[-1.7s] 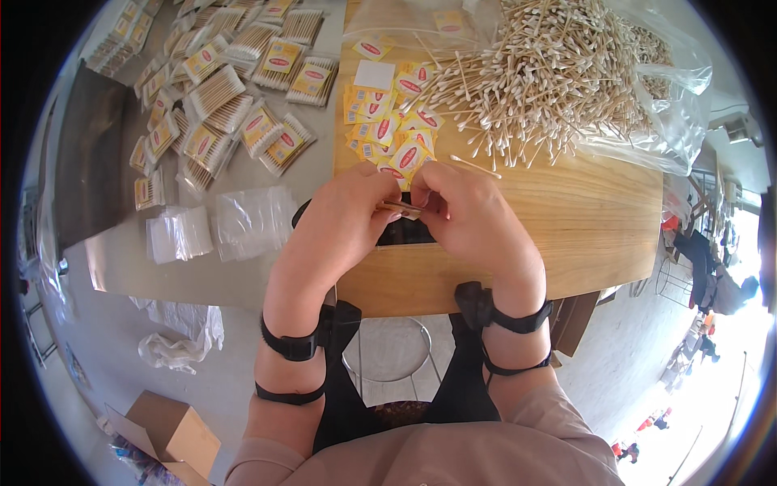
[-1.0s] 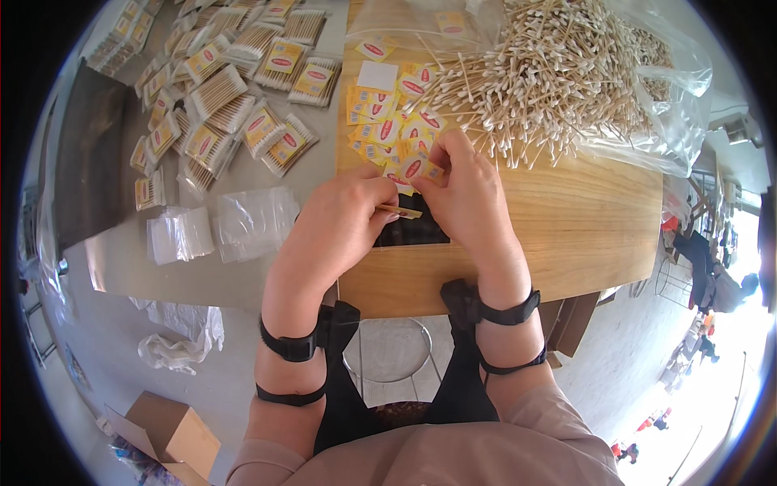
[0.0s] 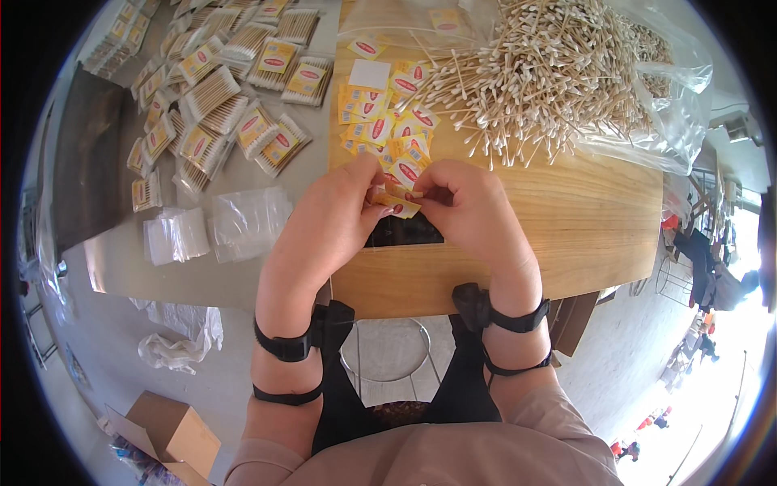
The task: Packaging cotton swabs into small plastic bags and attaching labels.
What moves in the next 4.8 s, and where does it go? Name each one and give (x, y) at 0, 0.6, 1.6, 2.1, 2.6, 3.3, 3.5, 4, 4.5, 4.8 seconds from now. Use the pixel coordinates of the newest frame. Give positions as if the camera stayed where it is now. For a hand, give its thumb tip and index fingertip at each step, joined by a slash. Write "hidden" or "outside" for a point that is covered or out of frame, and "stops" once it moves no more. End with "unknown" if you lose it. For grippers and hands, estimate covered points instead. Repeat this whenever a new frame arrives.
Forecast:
yellow label with red logo: (409, 171) (415, 172) (425, 184) (431, 184) (402, 188) hidden hidden hidden hidden hidden
left hand: (380, 207)/(372, 189) (381, 215)/(376, 209) (380, 215)/(375, 207) (382, 213)/(375, 205) (380, 207)/(376, 192) (377, 209)/(373, 199) (381, 213)/(376, 201) (381, 211)/(374, 196) stops
right hand: (423, 200)/(423, 191) (432, 188)/(422, 158) (422, 198)/(429, 170) (424, 192)/(433, 176) (419, 183)/(422, 178) (446, 186)/(451, 163) (439, 187)/(446, 168) (431, 191)/(437, 173) (427, 200)/(430, 167) (421, 196)/(431, 163)

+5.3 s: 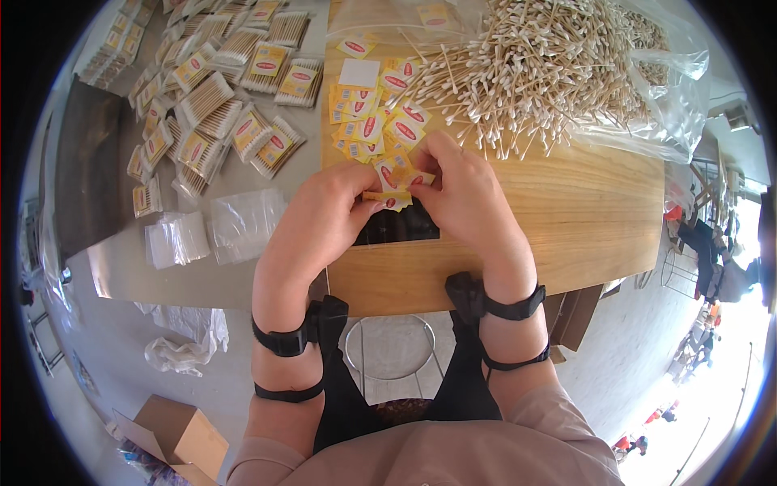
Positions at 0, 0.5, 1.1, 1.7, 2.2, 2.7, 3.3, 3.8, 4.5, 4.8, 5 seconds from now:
stack of yellow labels: (386, 196) (392, 190) (462, 144) (470, 139) (436, 137) (481, 125) (436, 145) (474, 130) (447, 153) (431, 159) (437, 154)
yellow label with red logo: (386, 176) (390, 174) (393, 171) (405, 147) (426, 135) hidden hidden hidden hidden hidden hidden
yellow label with red logo: hidden hidden hidden hidden hidden (397, 180) (425, 141) hidden hidden hidden hidden
yellow label with red logo: hidden hidden hidden hidden hidden hidden hidden (401, 174) (408, 178) (405, 167) (409, 157)
left hand: (375, 205)/(365, 190) (379, 205)/(372, 181) (395, 187)/(376, 161) (398, 161)/(386, 151) (410, 154)/(397, 154) (395, 195)/(374, 172) (410, 153)/(404, 151) (402, 186)/(382, 153) (406, 185)/(394, 161) (402, 172)/(400, 145) (405, 171)/(413, 138)
right hand: (417, 184)/(426, 162) (405, 199)/(404, 179) (463, 157)/(470, 144) (462, 144)/(463, 137) (434, 146)/(426, 140) (485, 126)/(472, 122) (440, 146)/(424, 136) (482, 132)/(470, 122) (459, 155)/(443, 140) (445, 161)/(432, 150) (448, 154)/(442, 150)

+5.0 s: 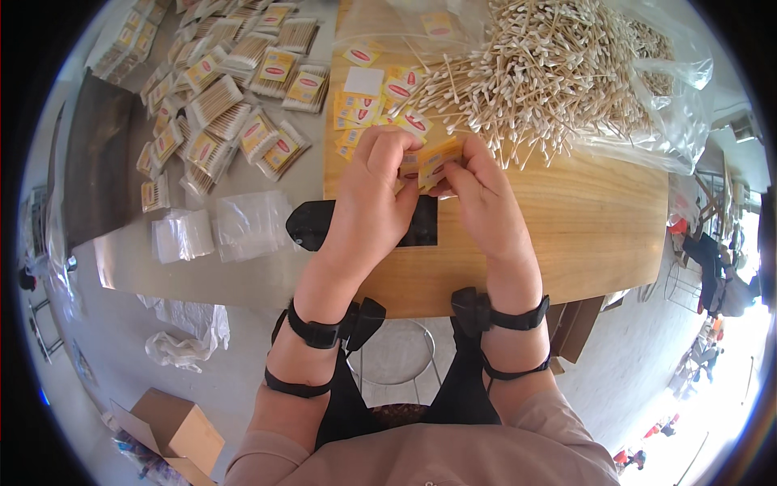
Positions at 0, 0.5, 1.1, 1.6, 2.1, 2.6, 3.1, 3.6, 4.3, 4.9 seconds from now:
stack of yellow labels: (437, 163) (429, 150) (481, 137) (485, 136) (499, 138) (512, 141) (518, 141) (494, 151) (429, 156) (399, 163)
bunch of yellow labels: (356, 112) (356, 112) (356, 112) (365, 119) (371, 130) (369, 129) (359, 132) (438, 180) (400, 158) hidden
left hand: (405, 178)/(413, 146) (417, 162)/(417, 138) (372, 166)/(369, 130) (360, 171)/(376, 133) (353, 168)/(372, 120) (345, 149)/(368, 115) (344, 127)/(351, 112) (405, 190)/(427, 181) (380, 166)/(378, 132) (395, 179)/(398, 139)
right hand: (448, 162)/(442, 159) (440, 157)/(441, 140) (485, 142)/(478, 133) (489, 140)/(479, 131) (509, 141)/(494, 130) (523, 146)/(508, 133) (529, 148)/(516, 132) (504, 154)/(487, 141) (430, 159)/(422, 144) (417, 171)/(412, 145)

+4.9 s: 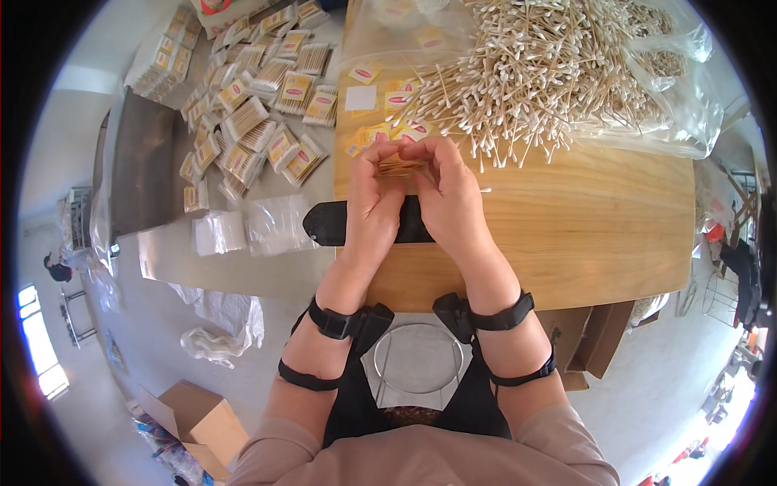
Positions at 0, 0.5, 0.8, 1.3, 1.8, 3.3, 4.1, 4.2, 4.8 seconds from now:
stack of yellow labels: (399, 166) (407, 164) (414, 170) (415, 174) (471, 144) (470, 147) (402, 203) (397, 204) (395, 200)
yellow label with red logo: hidden hidden hidden (378, 142) (377, 144) (359, 182) (387, 204) (383, 203) hidden
left hand: (397, 182)/(395, 145) (406, 185)/(392, 136) (413, 183)/(401, 140) (404, 176)/(398, 165) (371, 159)/(357, 132) (352, 193)/(344, 166) (377, 215)/(379, 200) (376, 217)/(380, 197) (391, 211)/(389, 195)
right hand: (419, 174)/(411, 150) (423, 178)/(416, 146) (422, 176)/(417, 146) (430, 172)/(434, 154) (482, 146)/(483, 137) (483, 147)/(483, 140) (423, 199)/(413, 195) (425, 205)/(414, 200) (421, 204)/(410, 188)

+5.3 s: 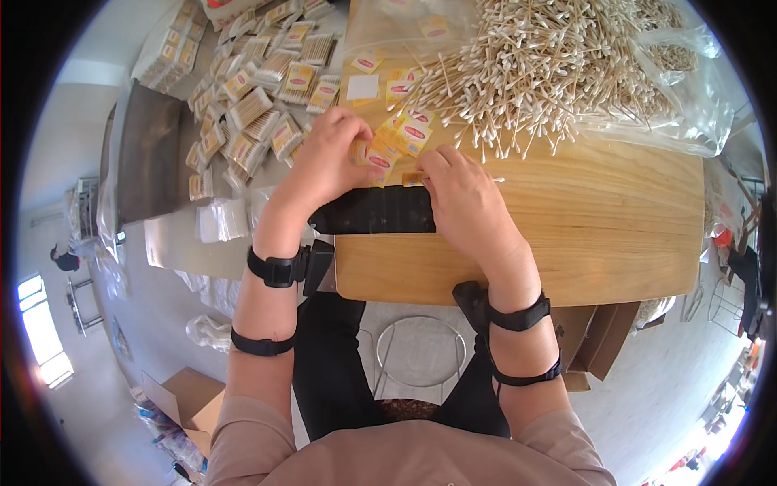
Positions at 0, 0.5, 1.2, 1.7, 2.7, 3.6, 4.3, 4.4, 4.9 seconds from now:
stack of yellow labels: (415, 179) (416, 175) (419, 176) (407, 177) (410, 177) (469, 146) (412, 184) (414, 186) (405, 182)
yellow label with red logo: (379, 160) (374, 172) (370, 189) (404, 195) hidden hidden hidden hidden hidden
yellow label with barcode: hidden (395, 153) (395, 153) (395, 153) (395, 153) (413, 150) (402, 182) (394, 186) hidden
left hand: (368, 170)/(362, 131) (371, 182)/(354, 163) (369, 195)/(350, 179) (386, 190)/(396, 164) (392, 153)/(382, 140) (412, 150)/(392, 133) (392, 188)/(398, 173) (379, 190)/(385, 168) (392, 198)/(397, 166)
right hand: (437, 185)/(427, 170) (440, 183)/(431, 168) (442, 182)/(436, 170) (424, 190)/(424, 178) (426, 190)/(422, 179) (475, 152)/(475, 144) (430, 190)/(427, 176) (432, 187)/(429, 179) (422, 190)/(420, 176)

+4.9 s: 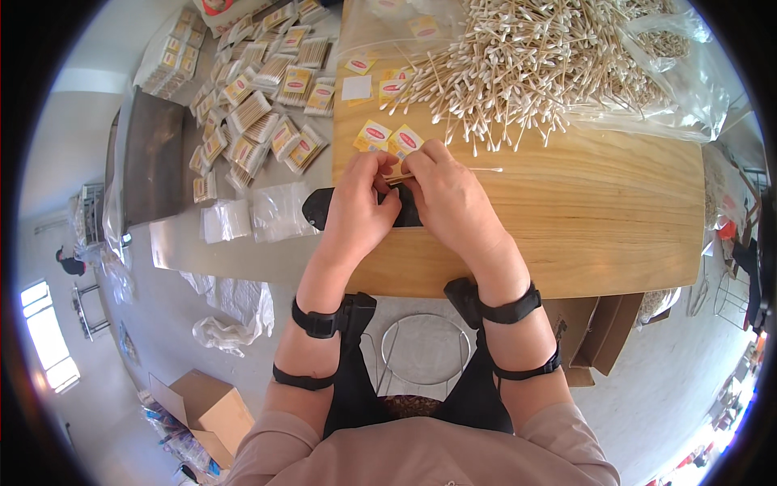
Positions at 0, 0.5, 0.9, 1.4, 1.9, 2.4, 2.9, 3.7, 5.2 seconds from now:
stack of yellow labels: (399, 179) (434, 149) (454, 142) (454, 142) (454, 141) (446, 154) (413, 166) (401, 164) (427, 151)
yellow label with red logo: (373, 136) (375, 139) (388, 154) (396, 147) (402, 156) (403, 162) (405, 169) hidden hidden
yellow label with red logo: (404, 142) (404, 142) (417, 144) (426, 144) (430, 156) (438, 163) (434, 176) hidden hidden
label with white back: (356, 87) (356, 87) (356, 87) (356, 87) (356, 87) (356, 87) (356, 87) (356, 87) (383, 151)
left hand: (388, 195)/(392, 163) (381, 155)/(359, 132) (379, 175)/(359, 148) (401, 156)/(384, 134) (409, 168)/(391, 151) (410, 170)/(389, 155) (394, 170)/(405, 143) (368, 137)/(396, 127) (361, 150)/(378, 141)
right hand: (416, 186)/(414, 172) (446, 157)/(443, 147) (463, 151)/(465, 140) (463, 150)/(463, 139) (463, 149)/(463, 140) (460, 157)/(461, 149) (437, 173)/(431, 161) (423, 176)/(416, 159) (419, 159)/(420, 147)

